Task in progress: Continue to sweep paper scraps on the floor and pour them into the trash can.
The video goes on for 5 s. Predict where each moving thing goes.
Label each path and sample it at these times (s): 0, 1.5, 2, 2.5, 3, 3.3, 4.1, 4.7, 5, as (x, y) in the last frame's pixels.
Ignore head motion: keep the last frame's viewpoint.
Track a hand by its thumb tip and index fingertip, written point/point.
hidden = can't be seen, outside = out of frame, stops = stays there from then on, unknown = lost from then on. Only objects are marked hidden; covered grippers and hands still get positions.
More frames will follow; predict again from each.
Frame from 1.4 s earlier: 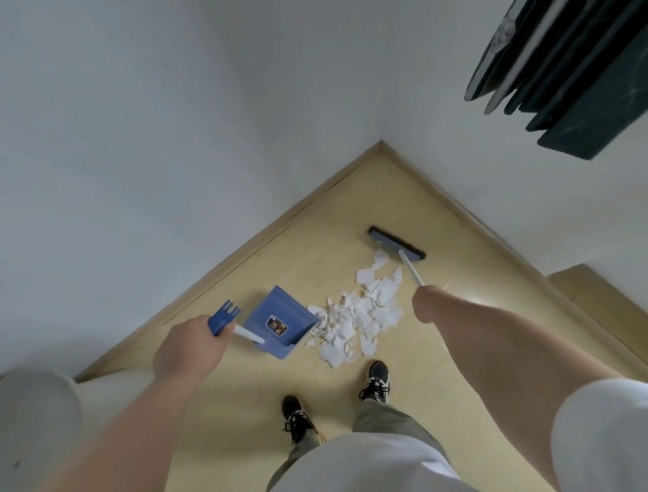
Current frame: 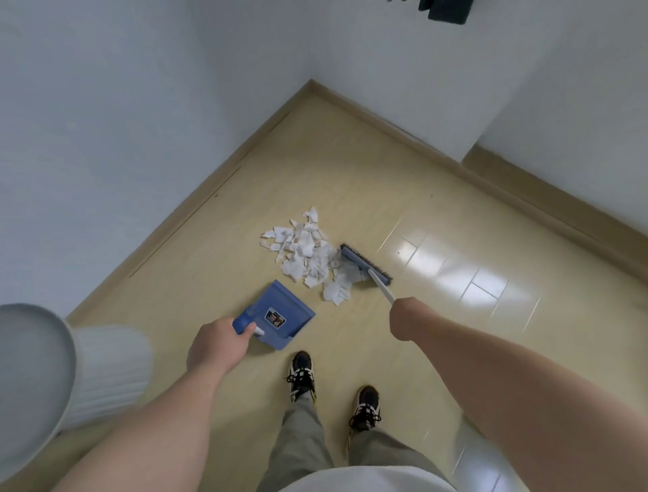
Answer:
blue long-handled dustpan: (275, 317) (263, 362) (259, 355) (256, 369) (254, 384) (253, 398) (321, 394) outside outside
blue broom with white handle: (368, 267) (302, 322) (318, 303) (295, 360) (294, 377) (320, 376) (442, 425) outside outside
bunch of white paper scraps: (334, 274) (270, 359) (263, 354) (264, 350) (258, 368) (260, 379) (328, 371) outside outside
left hand: (251, 321)/(244, 342) (224, 368)/(215, 387) (218, 363)/(208, 385) (222, 368)/(214, 387) (217, 379)/(207, 397) (208, 410)/(197, 433) (266, 389)/(248, 413) (399, 450)/(359, 470) outside
right hand: (402, 322)/(404, 316) (357, 387)/(359, 380) (349, 359)/(352, 351) (347, 428)/(349, 418) (364, 446)/(368, 450) (368, 463)/(367, 469) outside outside outside

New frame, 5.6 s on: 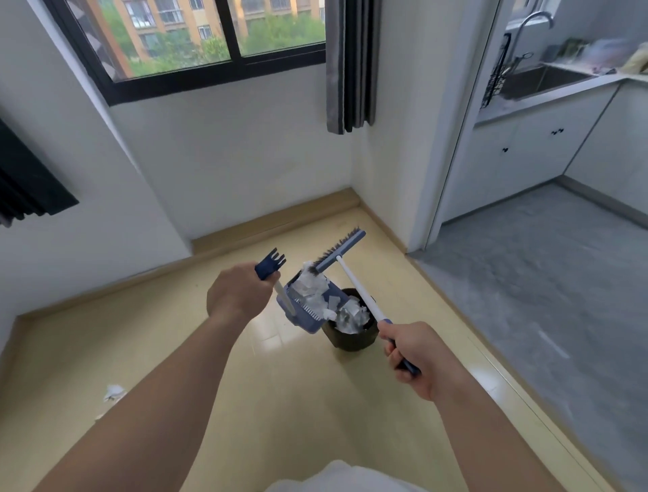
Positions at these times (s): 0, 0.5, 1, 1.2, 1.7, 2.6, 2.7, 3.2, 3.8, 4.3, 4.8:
blue long-handled dustpan: (309, 302) (346, 306) (353, 313) (350, 312) (345, 306) (350, 295) (350, 296) (343, 296) (348, 292) (346, 291) (341, 288)
blue broom with white handle: (338, 253) (374, 261) (387, 275) (390, 273) (387, 266) (372, 274) (372, 273) (386, 270) (372, 281) (387, 275) (380, 267)
bunch of white paper scraps: (312, 291) (353, 301) (362, 311) (361, 312) (353, 311) (364, 306) stops
left hand: (272, 269)/(264, 286) (322, 267)/(309, 275) (337, 272)/(321, 278) (334, 272)/(319, 278) (327, 269)/(313, 277) (337, 270)/(324, 276) (336, 271)/(323, 278) (330, 276)/(315, 285) (335, 274)/(321, 282) stops
right hand: (377, 326)/(377, 336) (409, 336)/(413, 342) (421, 357)/(422, 360) (421, 357)/(425, 361) (421, 346)/(423, 349) (411, 362)/(410, 366) (412, 363)/(411, 367) (417, 358)/(419, 363) (407, 367)/(408, 373) (417, 367)/(422, 370) (413, 350)/(415, 355)

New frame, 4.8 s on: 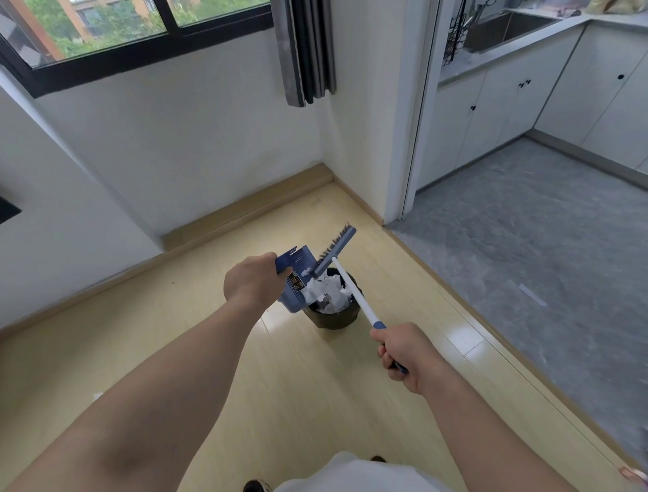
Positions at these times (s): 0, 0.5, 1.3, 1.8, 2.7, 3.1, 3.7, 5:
blue long-handled dustpan: (297, 279) (298, 276) (297, 270) (287, 270) (77, 397) outside (18, 305) outside
blue broom with white handle: (333, 254) (332, 261) (344, 257) (333, 258) (148, 312) (99, 361) (125, 257) outside
left hand: (284, 264)/(271, 273) (283, 261)/(271, 270) (287, 264)/(278, 271) (274, 269)/(266, 272) (18, 385)/(8, 413) outside outside outside
right hand: (373, 336)/(374, 342) (375, 349)/(373, 352) (378, 341)/(378, 342) (363, 326)/(361, 328) (190, 365)/(185, 373) (139, 397)/(137, 398) (119, 286)/(130, 285) outside/(15, 353)

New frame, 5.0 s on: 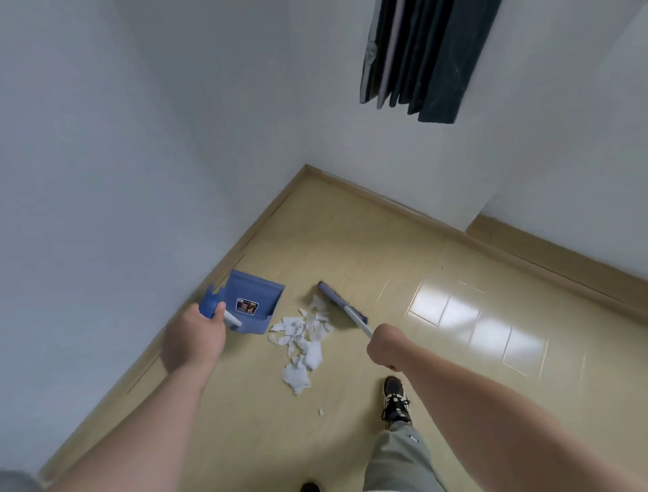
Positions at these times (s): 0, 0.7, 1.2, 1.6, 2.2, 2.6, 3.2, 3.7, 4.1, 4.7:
blue long-handled dustpan: (249, 302) (203, 416) (197, 463) outside outside outside outside outside outside outside
blue broom with white handle: (343, 305) (279, 302) (258, 351) (257, 397) (307, 414) (310, 487) outside outside outside outside
bunch of white paper scraps: (302, 341) (302, 341) (283, 367) (277, 409) (250, 446) (255, 468) outside outside outside outside
left hand: (217, 302)/(213, 324) (158, 432)/(151, 462) (151, 489)/outside outside outside outside outside outside outside outside
right hand: (381, 349)/(384, 344) (320, 361)/(319, 361) (338, 392)/(333, 375) (355, 440)/(352, 425) (366, 484)/(365, 479) outside outside outside outside outside

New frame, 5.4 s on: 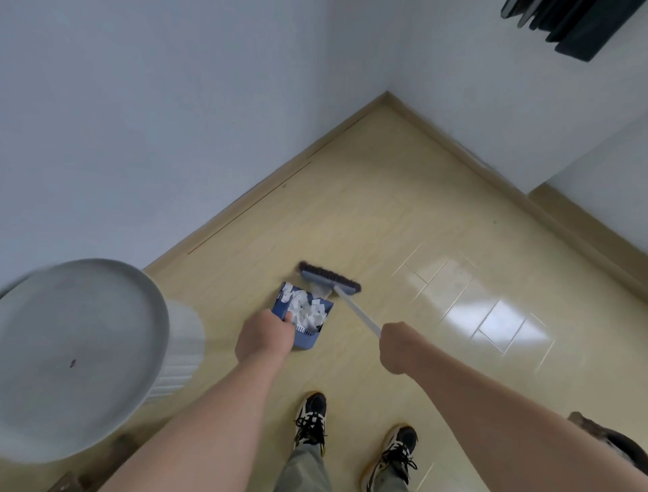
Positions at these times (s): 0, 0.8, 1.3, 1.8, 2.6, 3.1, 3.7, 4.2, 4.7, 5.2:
blue long-handled dustpan: (303, 315) (306, 320) (311, 329) (393, 296) (647, 360) outside outside outside outside outside
blue broom with white handle: (331, 280) (342, 295) (369, 291) (513, 328) outside outside outside outside outside outside
bunch of white paper scraps: (306, 309) (305, 316) (308, 322) (387, 289) (632, 349) outside outside outside outside outside
left hand: (285, 312)/(279, 326) (280, 318)/(270, 333) (283, 329)/(272, 351) (350, 314)/(326, 339) (555, 313)/(510, 319) outside outside outside outside outside
right hand: (388, 348)/(391, 342) (388, 364)/(393, 369) (453, 393)/(453, 406) (509, 433)/(500, 443) outside outside outside outside outside outside

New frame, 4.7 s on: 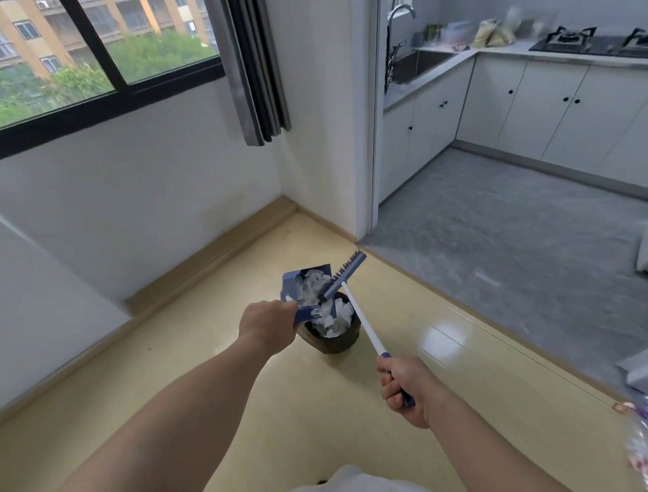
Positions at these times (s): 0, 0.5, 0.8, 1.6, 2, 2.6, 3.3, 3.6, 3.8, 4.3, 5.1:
blue long-handled dustpan: (307, 292) (304, 306) (300, 304) (291, 297) (290, 300) (288, 294) (286, 296) (289, 297) (292, 297) (288, 295) (295, 290)
blue broom with white handle: (342, 278) (335, 264) (333, 280) (339, 268) (335, 290) (335, 275) (338, 283) (323, 270) (320, 282) (340, 281) (335, 288)
bunch of white paper scraps: (316, 288) (315, 306) (312, 310) (313, 311) (310, 315) (311, 313) (310, 314) (312, 316) (313, 319) (320, 320) (320, 320)
left hand: (299, 312)/(286, 306) (293, 315)/(281, 314) (290, 316)/(276, 316) (281, 310)/(269, 311) (278, 310)/(264, 311) (278, 304)/(264, 303) (278, 303)/(264, 308) (281, 304)/(267, 307) (283, 303)/(267, 308) (280, 301)/(265, 303) (286, 297)/(271, 297)
right hand: (379, 364)/(382, 369) (369, 355)/(373, 360) (366, 373)/(369, 379) (371, 362)/(376, 370) (369, 378)/(370, 382) (368, 370)/(373, 376) (371, 380)/(376, 385) (362, 374)/(368, 381) (360, 382)/(363, 387) (372, 382)/(373, 386) (372, 390)/(374, 397)

